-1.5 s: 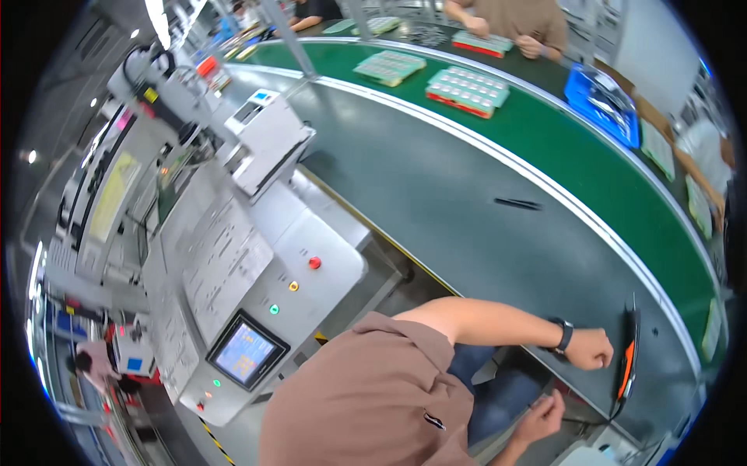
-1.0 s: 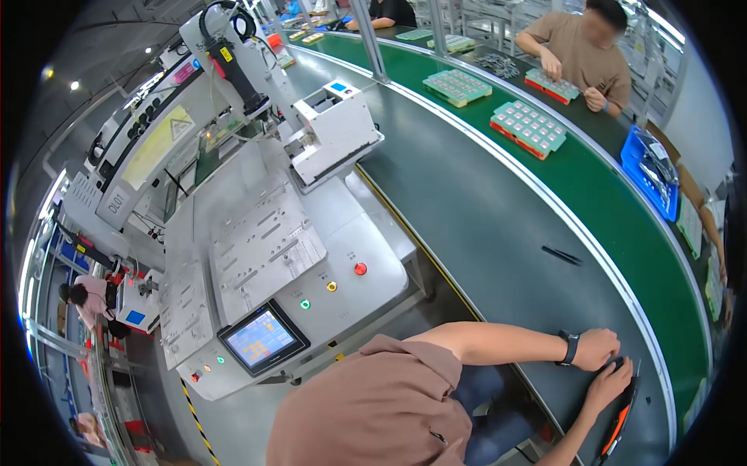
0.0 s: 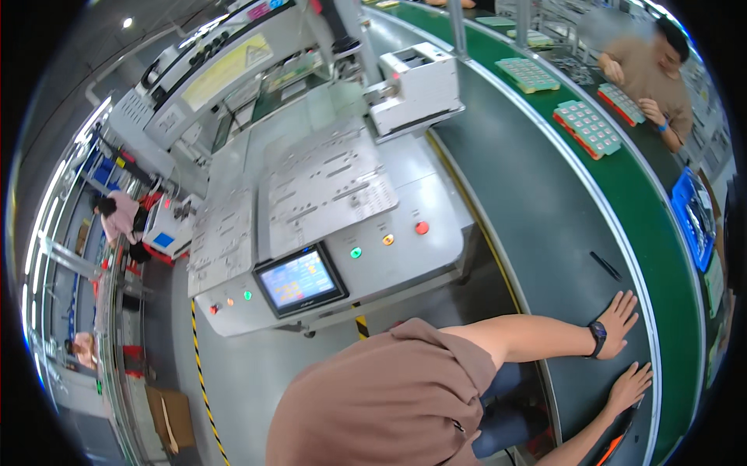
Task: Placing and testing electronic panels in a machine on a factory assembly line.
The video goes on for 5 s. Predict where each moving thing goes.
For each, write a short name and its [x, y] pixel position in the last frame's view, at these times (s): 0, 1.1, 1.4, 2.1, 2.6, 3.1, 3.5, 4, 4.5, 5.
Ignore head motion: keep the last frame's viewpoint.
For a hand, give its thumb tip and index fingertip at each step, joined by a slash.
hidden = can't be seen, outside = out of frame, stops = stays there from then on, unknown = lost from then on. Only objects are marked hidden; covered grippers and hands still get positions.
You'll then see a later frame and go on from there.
left hand: [624, 346]/[637, 315] [612, 393]/[635, 378] [611, 398]/[636, 384] [622, 389]/[634, 385] [619, 400]/[631, 398] [624, 395]/[633, 394] [614, 413]/[616, 405] [635, 418]/[644, 389] [618, 424]/[622, 405] [609, 429]/[616, 409]
right hand: [635, 366]/[649, 367] [635, 370]/[644, 360] [628, 376]/[641, 364] [639, 382]/[638, 374] [639, 391]/[632, 389] [640, 392]/[636, 388] [598, 422]/[609, 420] [584, 462]/[601, 464] [586, 451]/[599, 452] [583, 462]/[595, 459]

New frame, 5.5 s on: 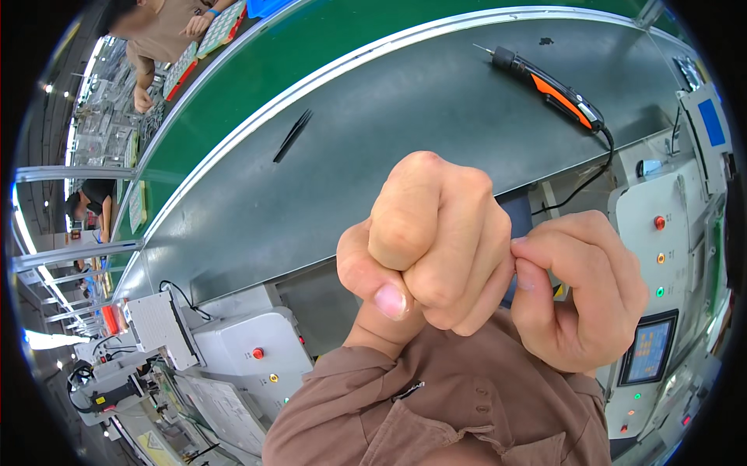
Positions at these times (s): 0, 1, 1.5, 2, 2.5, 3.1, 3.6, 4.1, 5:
right hand: [527, 251]/[527, 240] [582, 235]/[531, 228] [532, 287]/[532, 261] [538, 286]/[542, 269] [525, 294]/[536, 274] [529, 303]/[534, 281] [528, 293]/[534, 278] [474, 290]/[477, 268] [483, 284]/[480, 281]

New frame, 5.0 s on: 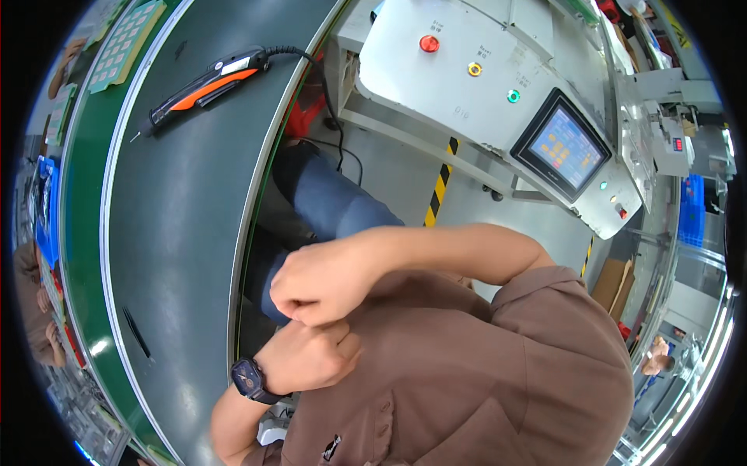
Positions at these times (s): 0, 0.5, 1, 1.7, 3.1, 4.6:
left hand: [350, 351]/[334, 349] [333, 336]/[316, 338] [334, 350]/[320, 347] [340, 319]/[320, 318] [111, 261]/[105, 230] [158, 182]/[134, 161]
right hand: [305, 312]/[305, 308] [285, 304]/[284, 296] [291, 313]/[285, 301] [299, 332]/[272, 317] [192, 292]/[150, 289] [168, 201]/[155, 198]

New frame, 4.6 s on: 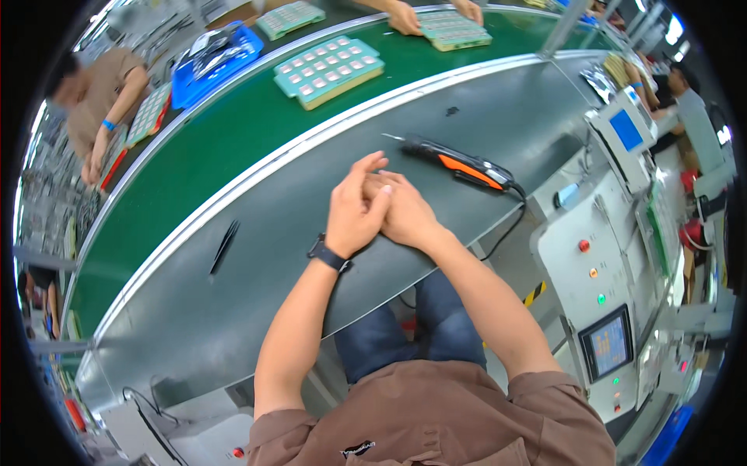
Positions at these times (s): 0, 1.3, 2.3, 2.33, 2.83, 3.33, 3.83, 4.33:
green fixture tray of circuit boards: [453, 29] [453, 29] [453, 29] [453, 29] [453, 29] [453, 29] [453, 29] [415, 53]
left hand: [383, 190]/[375, 155] [388, 200]/[397, 160] unknown
right hand: [365, 204]/[353, 191] [362, 197]/[365, 180] [369, 203]/[362, 167] [369, 204]/[361, 167] [369, 206]/[361, 175] [373, 197]/[366, 179] [473, 43]/[474, 38] [448, 41]/[446, 43]

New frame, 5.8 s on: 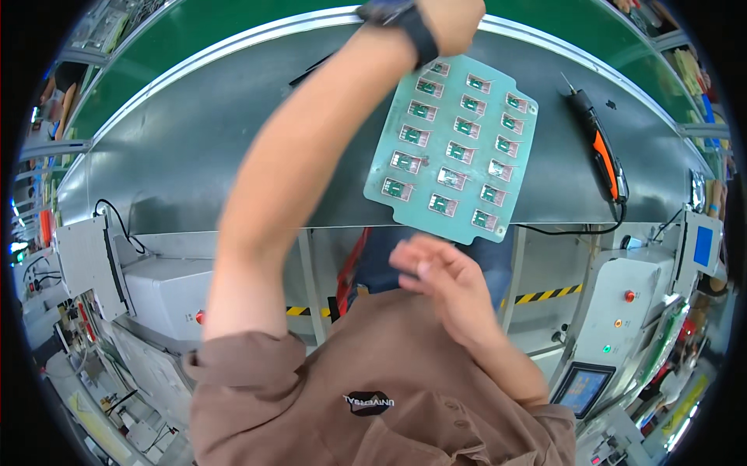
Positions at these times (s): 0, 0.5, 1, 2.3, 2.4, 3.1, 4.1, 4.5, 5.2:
green fixture tray of circuit boards: [453, 146] [449, 143] [452, 153] [173, 407] [168, 402] [169, 380] [163, 379] [137, 394] [137, 394]
left hand: [460, 46]/[459, 20] [442, 240]/[433, 214] [364, 149]/[367, 140] [194, 452]/[191, 434] [188, 453]/[187, 437] [181, 434]/[182, 422] [180, 425]/[188, 419] [279, 366]/[259, 358] [282, 359]/[255, 356]
right hand: [423, 266]/[413, 244] [480, 57]/[470, 54] [532, 164]/[520, 161] [132, 339]/[136, 310] [124, 355]/[127, 328] [126, 348]/[131, 339] [123, 344]/[126, 318] [251, 140]/[243, 121] [375, 101]/[366, 93]

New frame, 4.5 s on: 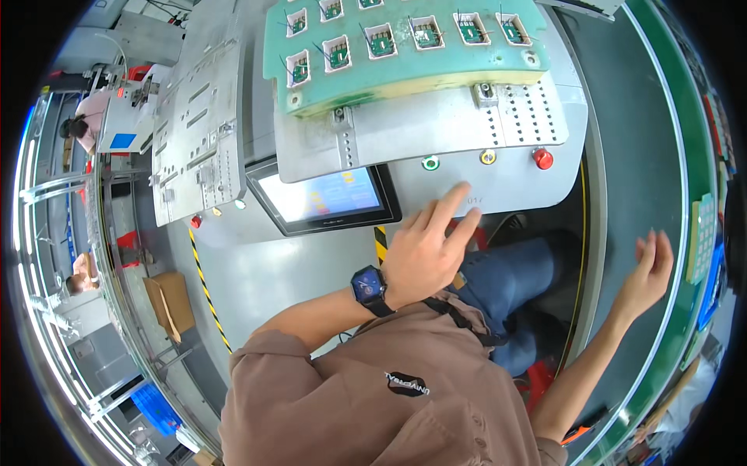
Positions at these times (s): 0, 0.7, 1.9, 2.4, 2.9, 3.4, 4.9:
left hand: [461, 239]/[477, 217] [440, 223]/[449, 191] [504, 297]/[519, 291] [501, 298]/[519, 294] [532, 319]/[546, 320] [603, 370]/[609, 378] [621, 366]/[626, 378]
right hand: [653, 243]/[659, 231] [634, 297]/[637, 287] [632, 295]/[635, 286] [622, 325]/[628, 317] [583, 406]/[586, 408] [574, 403]/[580, 404] [594, 380]/[604, 387]

